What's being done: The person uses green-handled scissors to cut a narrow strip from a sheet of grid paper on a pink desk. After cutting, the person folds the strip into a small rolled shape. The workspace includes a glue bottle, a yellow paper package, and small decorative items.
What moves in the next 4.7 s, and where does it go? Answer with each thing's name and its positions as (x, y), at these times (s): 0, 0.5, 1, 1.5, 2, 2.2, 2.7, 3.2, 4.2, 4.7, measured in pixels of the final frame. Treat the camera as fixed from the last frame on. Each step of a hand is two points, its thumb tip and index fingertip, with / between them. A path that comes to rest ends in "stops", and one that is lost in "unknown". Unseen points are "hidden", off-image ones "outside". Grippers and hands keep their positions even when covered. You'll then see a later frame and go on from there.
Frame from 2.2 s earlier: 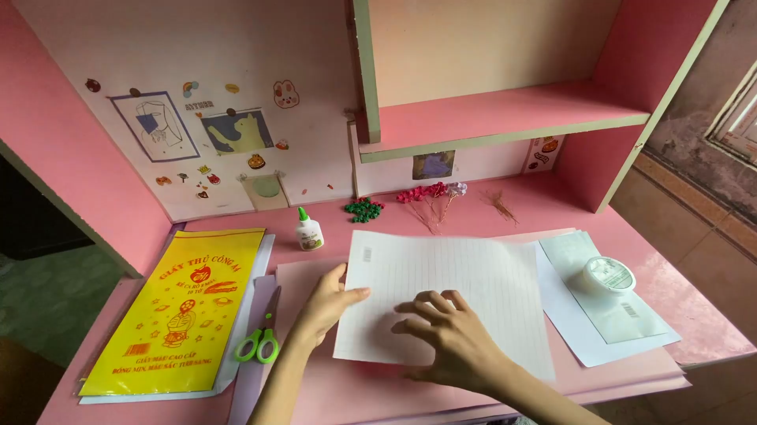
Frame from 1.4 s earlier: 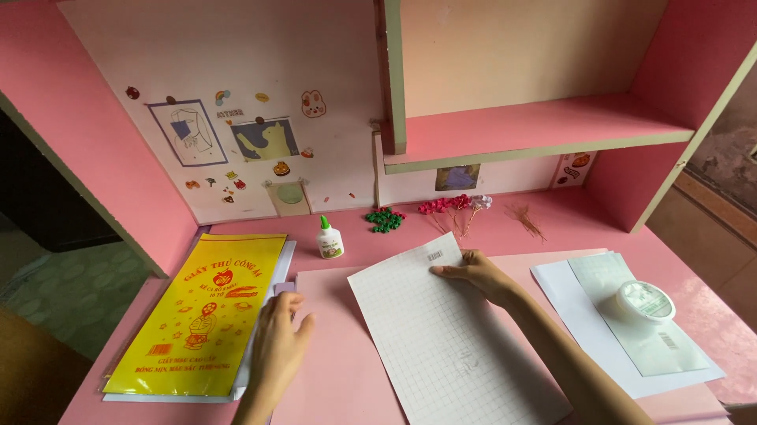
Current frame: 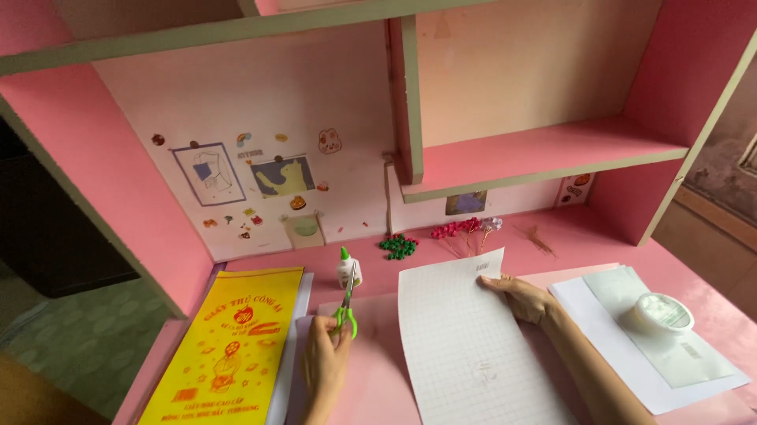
white grid paper sheet: (473, 348) (478, 351) (477, 350) (469, 337) (473, 364) (477, 372) (483, 372) (497, 373) (498, 367) (496, 367)
green-handled scissors: (347, 307) (367, 303) (367, 307) (359, 313) (359, 315) (367, 312) (375, 295) (368, 309) (375, 305) (374, 305)
left hand: (348, 329)/(337, 328) (367, 325)/(357, 324) (360, 329)/(357, 319) (359, 332)/(346, 331) (367, 334)/(350, 320) (372, 333)/(360, 322) (366, 313)/(364, 305) (362, 332)/(351, 321) stops
right hand: (481, 280)/(471, 290) (495, 283)/(478, 285) (493, 277)/(485, 282) (483, 277)/(473, 280) (474, 293)/(470, 296) (471, 295)/(468, 293) (467, 292)/(469, 292) (468, 293)/(475, 295) (480, 293)/(486, 297) (479, 293)/(485, 297)

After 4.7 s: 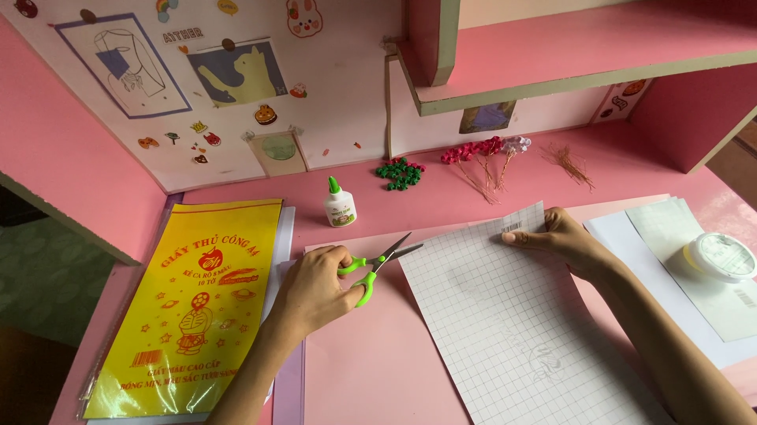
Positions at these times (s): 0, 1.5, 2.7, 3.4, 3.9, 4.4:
right hand: (507, 241)/(512, 245) (495, 244)/(499, 247) (509, 242)/(514, 246) (498, 238)/(502, 243) (492, 245)/(498, 250) (491, 248)/(496, 252)

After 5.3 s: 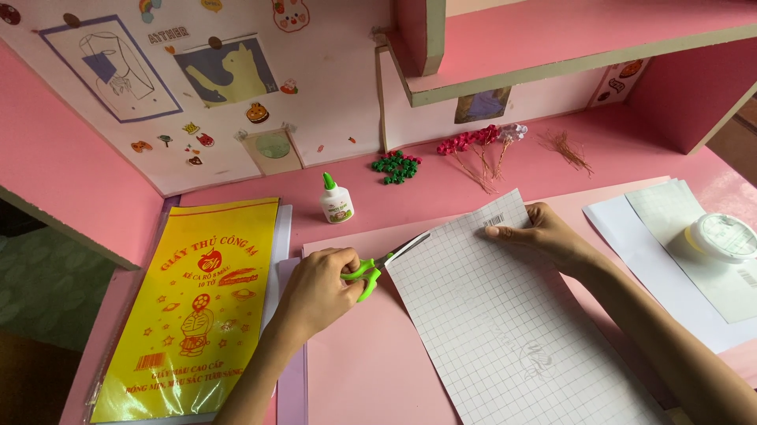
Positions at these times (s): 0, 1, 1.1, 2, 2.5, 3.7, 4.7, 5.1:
white grid paper sheet: (511, 323) (511, 330) (511, 331) (512, 330) (500, 330) (493, 329) (483, 340) (483, 341)
green-handled scissors: (378, 264) (386, 272) (387, 272) (387, 271) (389, 269) (386, 265) (396, 264) (396, 264)
left hand: (362, 282)/(348, 285) (381, 292)/(361, 291) (381, 292)/(362, 291) (376, 287)/(360, 290) (380, 292)/(359, 293) (376, 284)/(362, 286) (387, 291)/(370, 292) (387, 290)/(371, 291)
right hand: (491, 236)/(497, 241) (472, 242)/(482, 251) (470, 241)/(482, 250) (473, 237)/(481, 247) (458, 240)/(470, 247) (448, 237)/(452, 241) (438, 249)/(443, 256) (436, 248)/(445, 258)

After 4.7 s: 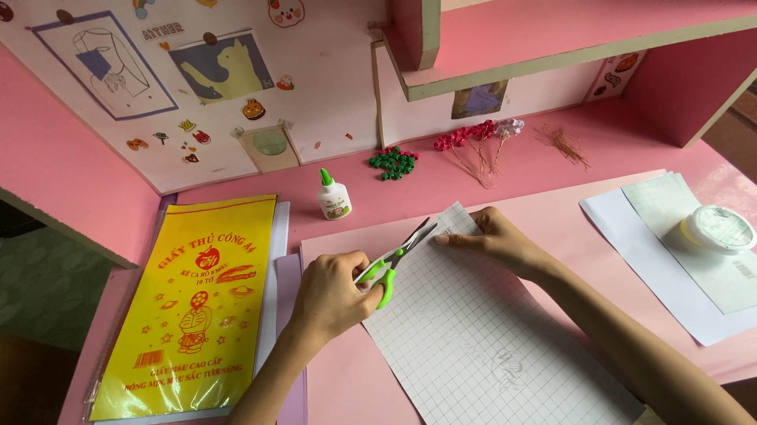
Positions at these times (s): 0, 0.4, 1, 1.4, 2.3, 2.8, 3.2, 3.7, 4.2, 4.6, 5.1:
green-handled scissors: (393, 259) (392, 259) (390, 259) (389, 260) (396, 264) (396, 265) (400, 269) (402, 267) (390, 260) (300, 216) (288, 241)
narrow pink paper strip: hidden hidden hidden hidden hidden hidden hidden hidden (399, 246) (345, 263) (324, 269)
left hand: (384, 286)/(367, 287) (384, 284)/(369, 286) (380, 279)/(369, 283) (380, 280)/(365, 284) (394, 283)/(378, 284) (392, 283)/(378, 287) (398, 289)/(379, 290) (399, 285)/(382, 289) (390, 275)/(376, 281) (327, 230)/(309, 195) (280, 267)/(275, 265)
right hand: (434, 243)/(440, 250) (433, 242)/(442, 252) (440, 242)/(447, 251) (433, 230)/(436, 238) (433, 245)/(440, 260) (429, 240)/(429, 253) (435, 248)/(434, 257) (429, 253)/(430, 262) (436, 248)/(437, 256) (452, 216)/(450, 221) (473, 234)/(467, 192)

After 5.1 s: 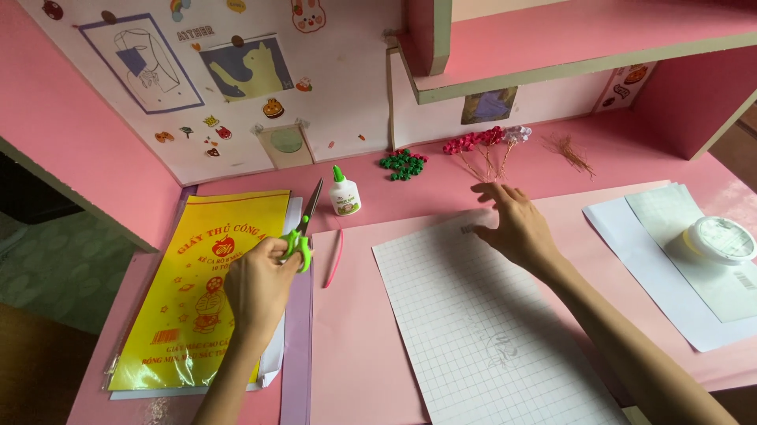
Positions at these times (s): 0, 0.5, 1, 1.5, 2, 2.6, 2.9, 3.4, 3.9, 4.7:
white grid paper sheet: (487, 325) (487, 325) (487, 325) (487, 325) (487, 325) (498, 318) (497, 309) (479, 296) (483, 294) (510, 269)
green-handled scissors: (303, 228) (304, 267) (331, 270) (349, 255) (349, 255) (349, 255) (349, 255) (349, 255) (331, 265) (374, 205)
narrow pink paper strip: (335, 259) (324, 242) (403, 211) (406, 237) hidden hidden hidden hidden hidden hidden
left hand: (294, 254)/(289, 252) (294, 286)/(283, 281) (313, 276)/(312, 277) (406, 268)/(403, 286) (397, 269)/(413, 264) (429, 284)/(419, 223) (424, 253)/(412, 239) (363, 233)/(370, 228) (311, 284)/(307, 275) (354, 248)/(340, 248)
right hand: (478, 233)/(473, 192) (343, 256)/(338, 261) (397, 228)/(397, 234) (416, 245)/(405, 249) (472, 211)/(466, 204) (489, 214)/(495, 177) (488, 217)/(500, 148) (475, 227)/(479, 229) (472, 224)/(512, 230) (501, 195)/(509, 199)

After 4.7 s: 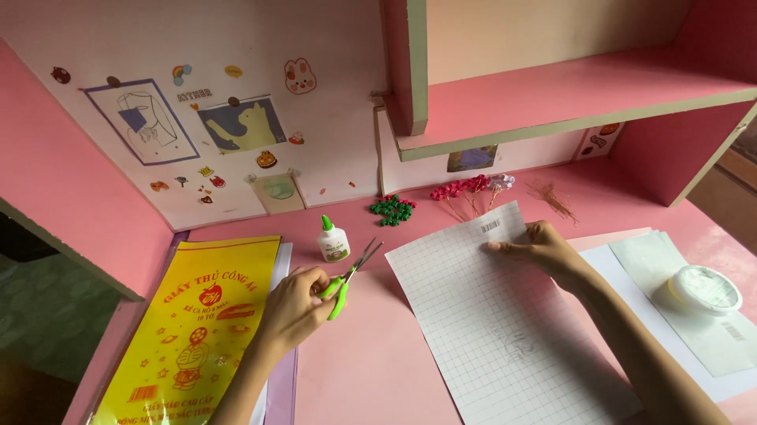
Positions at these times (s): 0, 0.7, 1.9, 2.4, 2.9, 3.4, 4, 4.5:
white grid paper sheet: (497, 321) (498, 337) (499, 339) (498, 339) (499, 340) (501, 339) stops
green-handled scissors: (347, 277) (339, 296) (337, 297) (339, 296) (338, 295) (337, 296) (334, 298) (332, 300)
left hand: (340, 301)/(326, 300) (337, 325)/(324, 315) (339, 327)/(327, 318) (338, 327)/(327, 317) (339, 326)/(326, 318) (337, 323)/(325, 318) stops
right hand: (484, 247)/(493, 251) (485, 260)/(494, 266) (479, 261)/(485, 266) (479, 263)/(482, 265) (486, 264)/(489, 265) stops

